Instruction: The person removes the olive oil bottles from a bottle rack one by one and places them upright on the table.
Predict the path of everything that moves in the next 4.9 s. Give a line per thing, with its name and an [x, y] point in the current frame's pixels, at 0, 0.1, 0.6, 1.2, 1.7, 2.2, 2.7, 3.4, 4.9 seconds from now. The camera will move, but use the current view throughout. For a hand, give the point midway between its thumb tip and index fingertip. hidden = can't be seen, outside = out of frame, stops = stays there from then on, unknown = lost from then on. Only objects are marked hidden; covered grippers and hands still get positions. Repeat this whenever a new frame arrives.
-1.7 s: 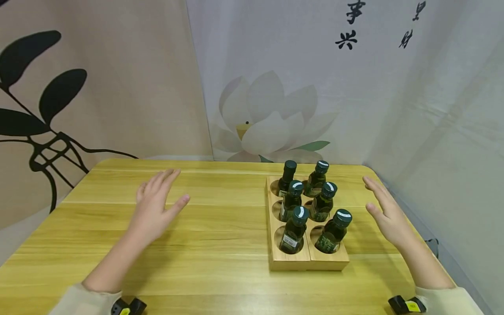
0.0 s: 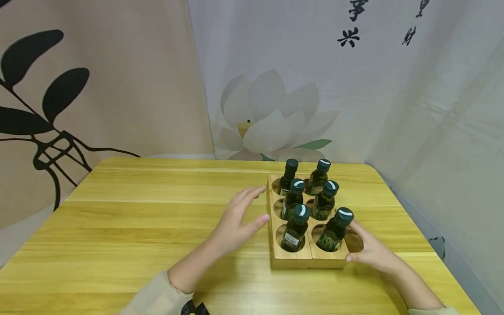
square dark green olive oil bottle: [295, 229] [295, 229] [295, 229] [296, 230] [294, 229] [289, 219] [284, 211] [265, 182] [252, 170]
left hand: [263, 200] [269, 201] [290, 207] [300, 212] [299, 211] [292, 200] [288, 189] [266, 160] [249, 148]

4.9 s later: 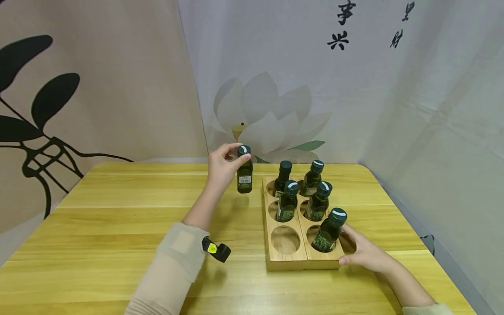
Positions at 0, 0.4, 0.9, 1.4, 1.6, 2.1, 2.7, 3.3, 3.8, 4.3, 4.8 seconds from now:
square dark green olive oil bottle: [245, 171] [245, 179] [246, 184] stops
square dark green olive oil bottle: [287, 203] [287, 203] [287, 203] [287, 203] [287, 203] [287, 203] [287, 203] [287, 202] [284, 193] [273, 182] [249, 174]
left hand: [242, 151] [243, 159] [243, 165] [242, 158] [246, 156] [271, 170] [288, 184] [289, 185] [286, 172] [274, 159] [248, 149]

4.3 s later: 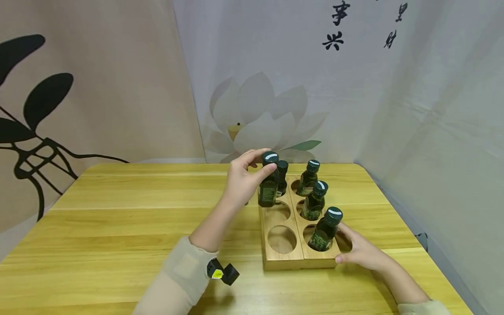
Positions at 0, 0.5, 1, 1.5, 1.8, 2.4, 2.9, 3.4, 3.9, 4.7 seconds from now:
square dark green olive oil bottle: [269, 181] [245, 173] [223, 169] [213, 162] [213, 168] [216, 181] [215, 187] stops
left hand: [270, 159] [244, 149] [219, 143] [208, 137] [209, 144] [211, 159] [211, 166] [212, 163] [225, 153] [275, 159]

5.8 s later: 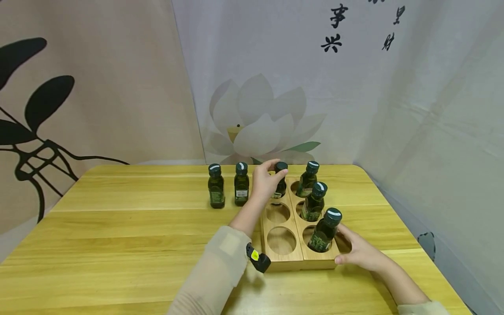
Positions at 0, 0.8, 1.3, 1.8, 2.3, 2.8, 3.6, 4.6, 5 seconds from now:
round dark olive oil bottle with plain cap: [279, 182] [276, 174] [274, 162] [260, 148] [234, 139] [204, 138] [183, 156] [190, 183] [192, 189]
left hand: [280, 165] [277, 152] [275, 136] [260, 118] [232, 106] [199, 103] [175, 126] [183, 158] [185, 166]

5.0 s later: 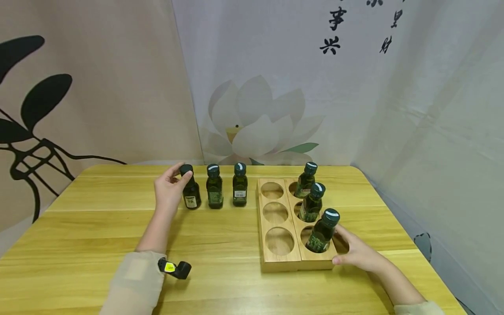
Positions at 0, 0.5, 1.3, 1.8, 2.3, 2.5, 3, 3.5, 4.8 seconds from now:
square dark green olive oil bottle: [322, 232] [322, 232] [322, 232] [322, 232] [322, 232] [322, 232] [322, 232] [323, 230] [296, 201]
left hand: [183, 166] [183, 158] [240, 162] [292, 187] [322, 206] [325, 210] [330, 213] [331, 212] [302, 178]

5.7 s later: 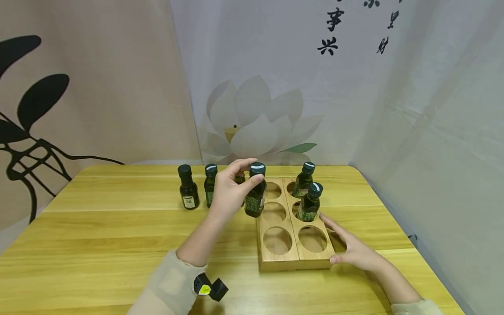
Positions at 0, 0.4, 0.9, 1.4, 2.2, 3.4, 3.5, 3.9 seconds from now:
square dark green olive oil bottle: [255, 192] [242, 188] [239, 198] [237, 206] stops
left hand: [256, 168] [241, 165] [237, 177] [236, 185] [246, 177] [306, 185] [308, 185] [314, 186]

